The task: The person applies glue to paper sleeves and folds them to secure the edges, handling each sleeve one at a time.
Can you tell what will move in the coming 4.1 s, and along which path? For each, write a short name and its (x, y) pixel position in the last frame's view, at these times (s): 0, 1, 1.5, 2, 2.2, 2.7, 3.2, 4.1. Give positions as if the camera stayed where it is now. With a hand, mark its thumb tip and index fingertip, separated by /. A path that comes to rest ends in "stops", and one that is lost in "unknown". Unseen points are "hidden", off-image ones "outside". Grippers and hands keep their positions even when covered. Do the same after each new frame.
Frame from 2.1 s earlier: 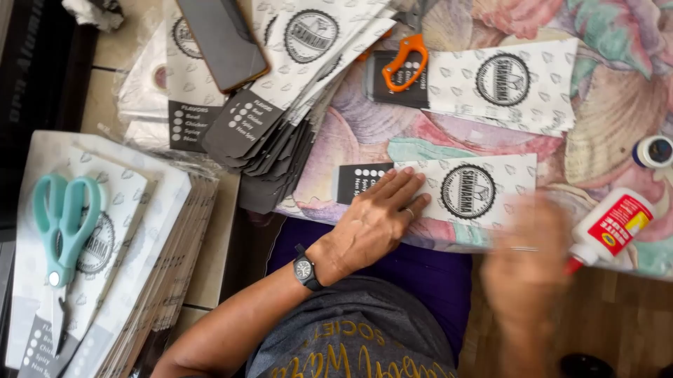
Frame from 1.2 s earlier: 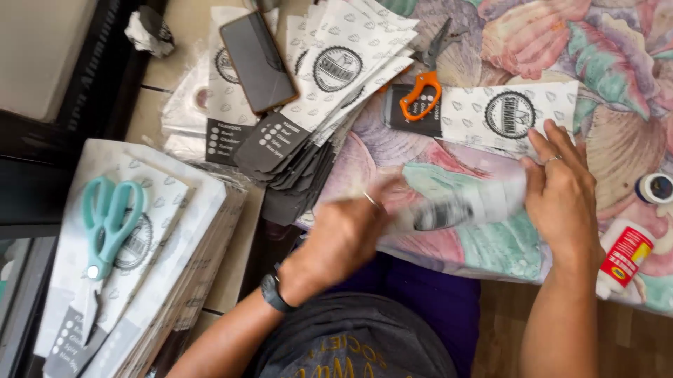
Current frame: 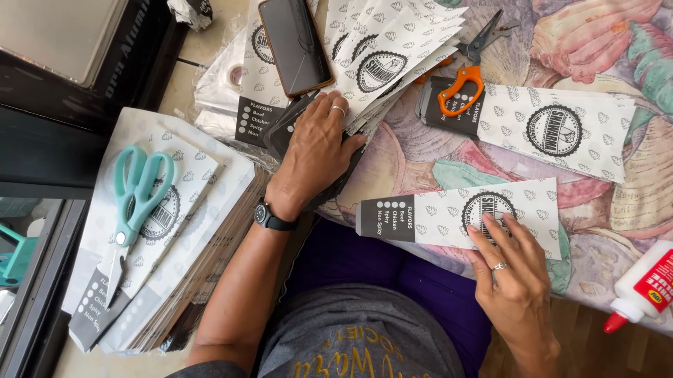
white glue bottle with red cap: (649, 283) (660, 283) (586, 267) (653, 278) (570, 257) (468, 224) (660, 269) outside
printed shawarma paper sleeve: (468, 217) (496, 207) (499, 208) (500, 207) (500, 205) (504, 198) (496, 206) (493, 207)
left hand: (363, 136)/(346, 106) (452, 229)/(461, 203) (460, 196)/(445, 192) (462, 189)/(440, 189) (463, 187)/(445, 190) (460, 177)/(451, 187) (458, 244)/(475, 219) (438, 263)/(457, 204)
right hand: (473, 248)/(472, 228) (649, 281)/(659, 286) (576, 269)/(622, 271) (644, 279)/outside (567, 261)/(608, 265) (466, 235)/(494, 223) (672, 261)/outside (563, 248)/(575, 241)

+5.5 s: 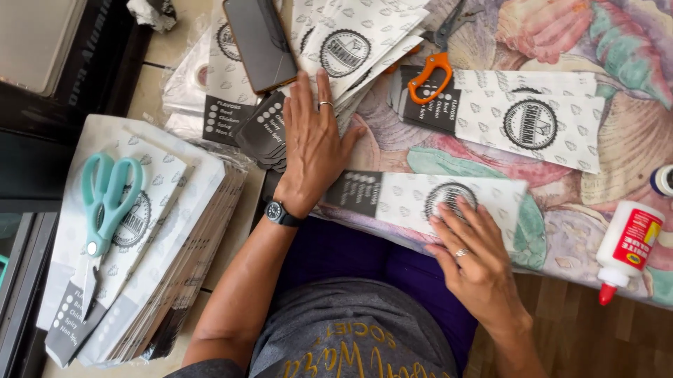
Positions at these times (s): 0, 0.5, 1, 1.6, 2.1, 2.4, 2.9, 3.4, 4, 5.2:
white glue bottle with red cap: (629, 244) (622, 243) (658, 280) (613, 259) (569, 248) (451, 226) (648, 243) (630, 243) stops
printed shawarma paper sleeve: (431, 202) (438, 204) (476, 199) (482, 196) (478, 195) (474, 189) (470, 198) (470, 200) (469, 198) (463, 200)
left hand: (362, 124)/(320, 72) (418, 227)/(425, 196) (438, 203)/(441, 216) (460, 181)/(449, 179) (461, 177)/(447, 179) (455, 167)/(447, 175) (446, 243)/(461, 204) (394, 213)/(405, 209) (401, 214)/(418, 206) (422, 231)/(367, 150)
right hand: (427, 246)/(431, 221) (616, 248)/(670, 239) (659, 289)/outside (603, 263)/(660, 291) (562, 251)/(596, 260) (437, 237)/(464, 227) (660, 241)/outside (513, 239)/(508, 235) (506, 231)/(507, 232) (474, 237)/(511, 168)

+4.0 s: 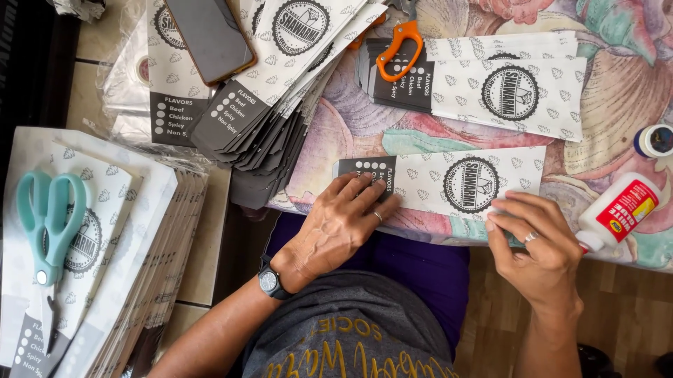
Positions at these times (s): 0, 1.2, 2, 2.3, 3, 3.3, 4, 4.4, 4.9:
white glue bottle with red cap: (620, 211) (620, 211) (620, 211) (620, 211) (620, 211) (613, 210) (583, 234) (589, 235) (568, 229)
printed shawarma paper sleeve: (450, 184) (446, 185) (335, 61) (312, 48) (295, 33) stops
printed shawarma paper sleeve: (490, 91) (490, 91) (484, 89) (487, 94) (430, 192) (431, 194) (456, 188) (455, 186) (453, 181)
printed shawarma paper sleeve: hidden hidden hidden hidden (464, 153) (460, 152) (494, 153) (494, 153) hidden
left hand: (380, 205)/(397, 196) (404, 221)/(337, 140) (276, 86)/(269, 82) (324, 105)/(274, 98) (348, 134)/(300, 69) (398, 218)/(397, 199) (420, 177)/(407, 175) (416, 177)/(405, 172) (416, 166)/(401, 171)
right hand: (491, 214)/(492, 215) (458, 222)/(493, 146) (484, 132)/(495, 90) (506, 124)/(483, 110) (469, 232)/(477, 200) (605, 215)/(640, 214) (583, 240)/(620, 245) (588, 240)/(623, 250) (571, 232)/(606, 244)

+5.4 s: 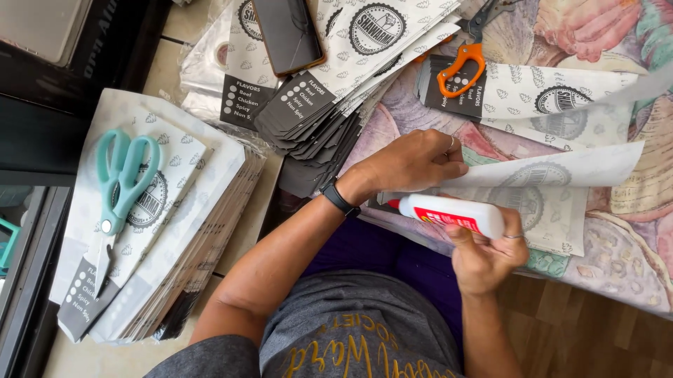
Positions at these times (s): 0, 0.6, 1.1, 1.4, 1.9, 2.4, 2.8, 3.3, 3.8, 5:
white glue bottle with red cap: (452, 215) (666, 255) (658, 258) stops
printed shawarma paper sleeve: (503, 191) (495, 201) (499, 204) (500, 204) (498, 205) (492, 204) (491, 205) (495, 203) (499, 204) (376, 58)
left hand: (461, 165)/(453, 172) (454, 231)/(463, 213) (448, 235)/(473, 216) (453, 218)/(456, 216) (451, 227)/(455, 222) (461, 240)/(469, 225) (471, 234)/(468, 224) (443, 197)/(462, 170) (365, 293)/(434, 179) (369, 124)/(346, 79)
right hand: (442, 224)/(475, 214) outside (499, 263)/(533, 229) (552, 248)/(552, 239) (538, 238)/(537, 240) (472, 263)/(497, 203) (491, 220)/(508, 190) (518, 215)/(570, 179) (515, 217)/(576, 175) (631, 237)/(575, 196)

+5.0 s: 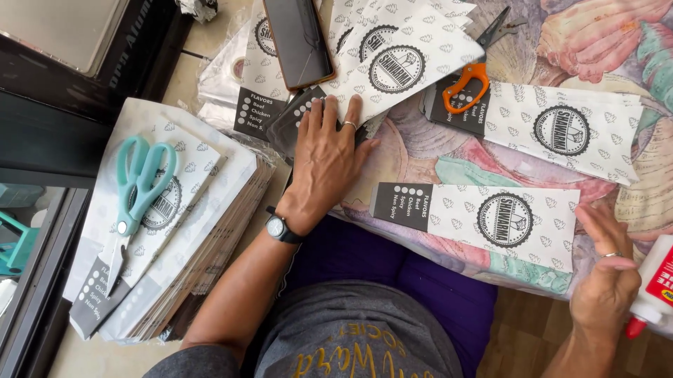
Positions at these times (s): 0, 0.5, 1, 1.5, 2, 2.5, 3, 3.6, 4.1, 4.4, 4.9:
white glue bottle with red cap: (656, 281) (656, 281) (668, 267) outside (671, 293) (545, 252) (482, 226) (669, 261) stops
printed shawarma paper sleeve: (385, 76) (370, 63) stops
printed shawarma paper sleeve: (484, 216) (484, 217) (484, 215) (501, 209) (502, 208) (500, 207) (506, 194) (497, 208) (498, 208) stops
left hand: (376, 138)/(355, 96) (384, 131)/(341, 81) (435, 229)/(446, 221) (454, 195)/(446, 205) (456, 192)/(441, 192) (458, 185)/(438, 188) (456, 178)/(448, 187) (444, 225)/(447, 221) (424, 213)/(436, 206) (426, 213)/(435, 208) (427, 224)/(446, 214)
right hand: (635, 256)/(580, 214) (617, 257)/(576, 217) (656, 262)/outside outside (660, 293)/outside (541, 257)/(578, 263) (477, 236)/(512, 227) (623, 249)/(627, 248) (541, 245)/(540, 241) (536, 245)/(540, 242) (540, 248)/(543, 246)

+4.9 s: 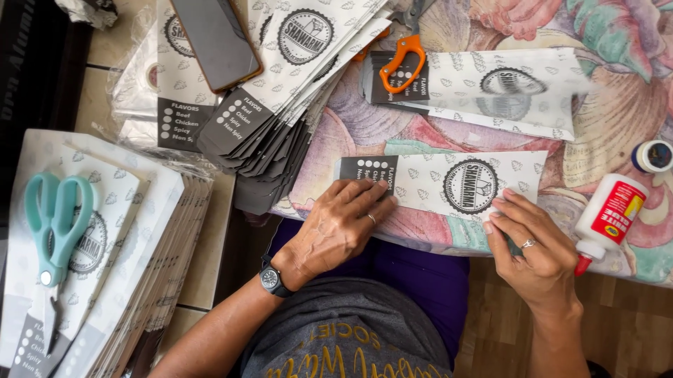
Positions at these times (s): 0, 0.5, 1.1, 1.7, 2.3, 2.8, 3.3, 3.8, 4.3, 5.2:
white glue bottle with red cap: (611, 214) (611, 214) (611, 214) (611, 214) (611, 214) (611, 214) (611, 214) (611, 214) (603, 214) (612, 228)
printed shawarma paper sleeve: (450, 185) (445, 183) (445, 182) (444, 188) (440, 185) (376, 129) (300, 54) (292, 39) stops
printed shawarma paper sleeve: (486, 89) (486, 89) (486, 89) (486, 89) (486, 89) (486, 89) (469, 87) (466, 113) (444, 172) (459, 170)
left hand: (376, 212)/(394, 199) (385, 211)/(390, 199) (393, 191)/(399, 179) (361, 189)/(340, 153) (412, 242)/(408, 195) (299, 141)/(309, 146) (295, 104)/(265, 86) (320, 120)/(274, 81) (389, 184)/(400, 163) (396, 154)/(385, 151)
right hand: (489, 218)/(491, 216) (459, 215)/(475, 168) (467, 218)/(496, 148) (385, 247)/(413, 155) (447, 258)/(498, 194) (498, 127)/(514, 77) (479, 124)/(469, 105) (468, 140)/(461, 129) (610, 205)/(652, 189) (598, 227)/(648, 233)

